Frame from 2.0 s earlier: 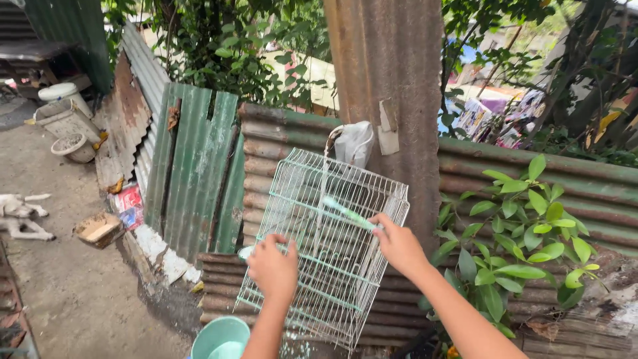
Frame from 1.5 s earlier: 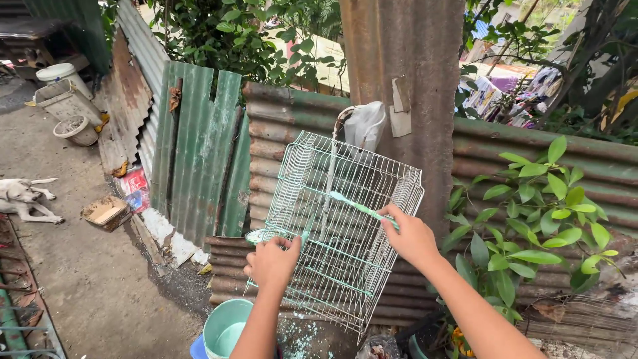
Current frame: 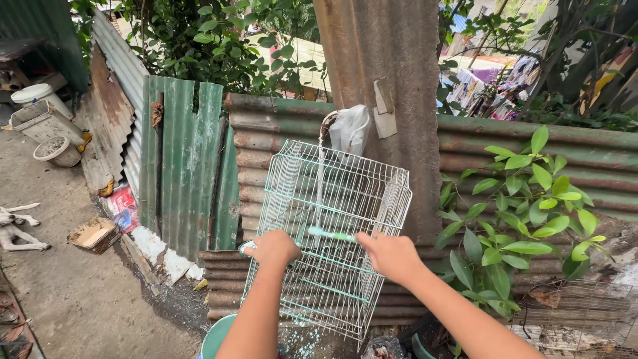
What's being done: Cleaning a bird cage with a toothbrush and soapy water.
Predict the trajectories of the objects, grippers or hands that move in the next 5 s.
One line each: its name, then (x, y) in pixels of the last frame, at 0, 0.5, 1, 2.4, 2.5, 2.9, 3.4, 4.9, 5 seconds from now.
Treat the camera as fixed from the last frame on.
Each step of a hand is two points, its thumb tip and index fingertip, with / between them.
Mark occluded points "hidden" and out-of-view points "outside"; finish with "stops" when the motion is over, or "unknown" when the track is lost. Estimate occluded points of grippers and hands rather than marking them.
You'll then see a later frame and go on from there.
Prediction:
green toothbrush: (339, 236) (366, 223) (382, 224) (359, 223) (376, 228) (324, 209) (337, 215) (389, 240) (393, 241)
right hand: (366, 246)/(361, 242) (398, 239)/(389, 226) (414, 240)/(409, 230) (384, 242)/(381, 231) (402, 249)/(400, 238) (349, 229)/(346, 218) (365, 233)/(362, 222) (414, 266)/(412, 256) (418, 267)/(416, 256)

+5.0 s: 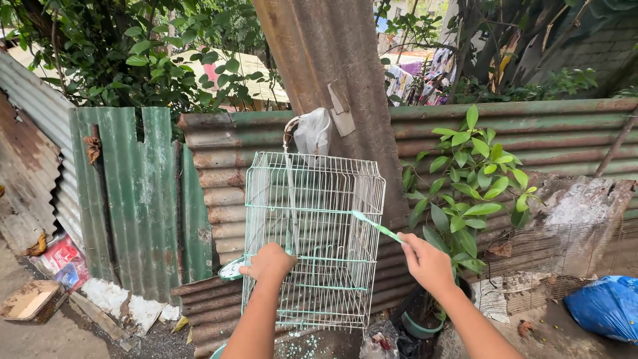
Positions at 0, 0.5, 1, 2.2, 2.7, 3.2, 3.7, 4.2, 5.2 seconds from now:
green toothbrush: (379, 227) (382, 231) (377, 239) (381, 223) (385, 227) (345, 306) outside hidden hidden
wire bird cage: (313, 239) (310, 241) (309, 241) (309, 240) (311, 237) (315, 230) (286, 259) stops
left hand: (292, 264)/(279, 258) (293, 265)/(280, 256) (290, 266)/(279, 255) (290, 266)/(280, 255) (290, 265)/(276, 256) (266, 256)/(243, 259) (192, 338)/(186, 338) (173, 345)/(171, 340) (184, 349)/(182, 346)
right hand: (406, 245)/(401, 236) (410, 250)/(406, 241) (394, 263)/(393, 252) (407, 238)/(403, 229) (408, 241)/(405, 231) (372, 312)/(366, 303) outside outside outside

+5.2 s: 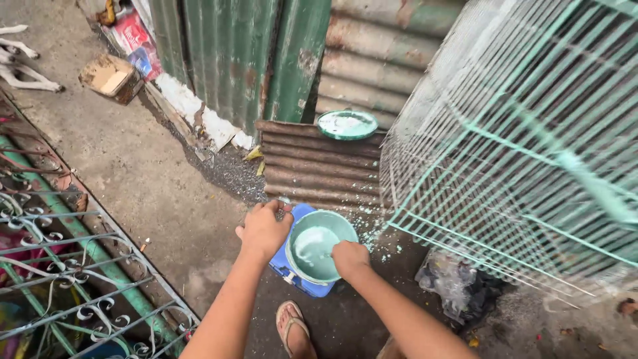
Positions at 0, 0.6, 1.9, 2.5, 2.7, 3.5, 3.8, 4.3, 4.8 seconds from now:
green toothbrush: hidden (367, 268) outside outside outside outside outside outside outside
wire bird cage: (523, 160) (523, 160) (588, 143) (594, 127) (595, 122) (613, 122) (628, 124) (621, 120) outside
left hand: (290, 219)/(285, 210) (325, 202)/(319, 193) (588, 121)/(550, 107) (636, 90)/(587, 89) outside/(592, 94) outside/(627, 78) outside/(630, 72) outside/(621, 72) outside
right hand: (337, 256)/(340, 257) (380, 271)/(385, 278) outside outside outside outside outside outside outside

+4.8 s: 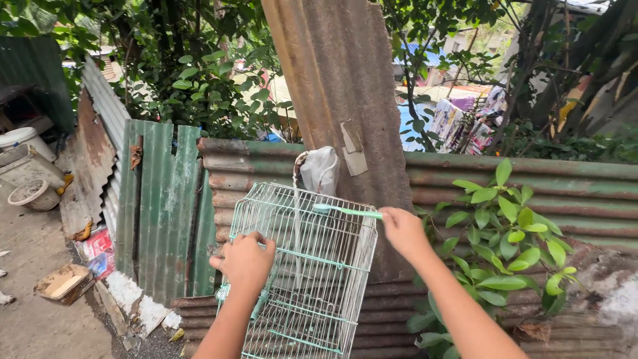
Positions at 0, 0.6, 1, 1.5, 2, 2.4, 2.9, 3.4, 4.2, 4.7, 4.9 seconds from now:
green toothbrush: (349, 211) (385, 229) (370, 226) (398, 229) (404, 235) (397, 238) (400, 232) (396, 227) (368, 221) (366, 222) (369, 229)
left hand: (267, 244)/(262, 245) (279, 241)/(273, 243) (285, 241)/(280, 241) (293, 243)/(288, 243) (297, 242)/(292, 243) (300, 238)/(295, 237) (292, 241)/(288, 237) (286, 230)/(280, 230) (286, 218)/(280, 220) (290, 219)/(284, 222) (282, 223)/(277, 223)
right hand: (385, 215)/(382, 210) (422, 238)/(418, 232) (405, 234)/(402, 229) (435, 240)/(432, 234) (441, 249)/(437, 244) (431, 256)/(426, 250) (437, 245)/(432, 241) (427, 232)/(427, 238) (398, 217)/(399, 218) (396, 218)/(397, 228) (400, 225)/(401, 236)

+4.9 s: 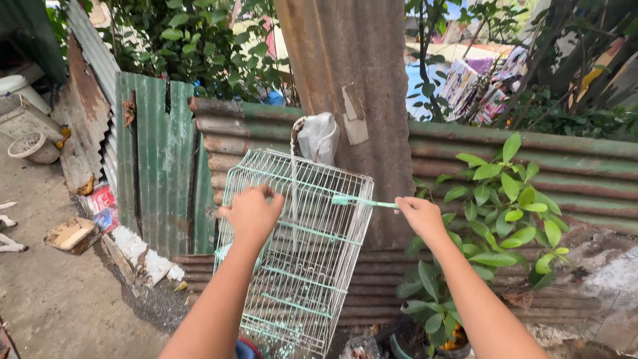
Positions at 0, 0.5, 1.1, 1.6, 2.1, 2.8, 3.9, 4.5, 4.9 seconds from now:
green toothbrush: (366, 202) (360, 201) (356, 190) (344, 197) (331, 187) (320, 185) (288, 171) (267, 164) (259, 163)
wire bird cage: (291, 247) (288, 246) (289, 245) (289, 242) (288, 241) (289, 240) (278, 239) stops
left hand: (277, 195)/(271, 195) (278, 203)/(273, 203) (279, 201)/(275, 200) (272, 198)/(268, 200) (265, 198)/(261, 200) (250, 198)/(245, 199) (219, 194)/(215, 196) (209, 193)/(205, 195) (207, 194)/(203, 196)
right hand: (398, 200)/(398, 211) (390, 204)/(390, 215) (385, 190)/(386, 194) (376, 193)/(377, 200) (359, 184)/(362, 193) (348, 178)/(350, 182) (312, 164)/(316, 169) (289, 157)/(297, 163) (280, 157)/(289, 160)

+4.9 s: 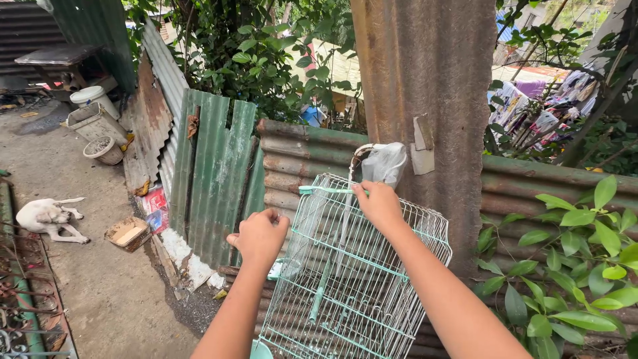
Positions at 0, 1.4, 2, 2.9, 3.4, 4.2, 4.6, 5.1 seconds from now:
green toothbrush: (331, 190) (390, 263) (397, 259) (422, 253) (419, 257) (389, 246) (361, 249) (256, 317)
wire bird cage: (351, 271) (359, 297) (360, 302) (359, 303) (358, 303) (357, 305) (349, 307) (330, 291)
left hand: (282, 220)/(277, 220) (318, 251)/(312, 250) (327, 258)/(320, 258) (332, 262)/(324, 261) (338, 264)/(330, 263) (314, 268)/(308, 266) (289, 270)/(284, 268) (213, 288)/(210, 286)
right hand: (354, 187)/(361, 190) (425, 267)/(427, 262) (435, 270)/(433, 267) (459, 273)/(459, 272) (452, 276)/(455, 274) (419, 261)/(423, 261) (390, 260)/(396, 258) (279, 329)/(289, 322)

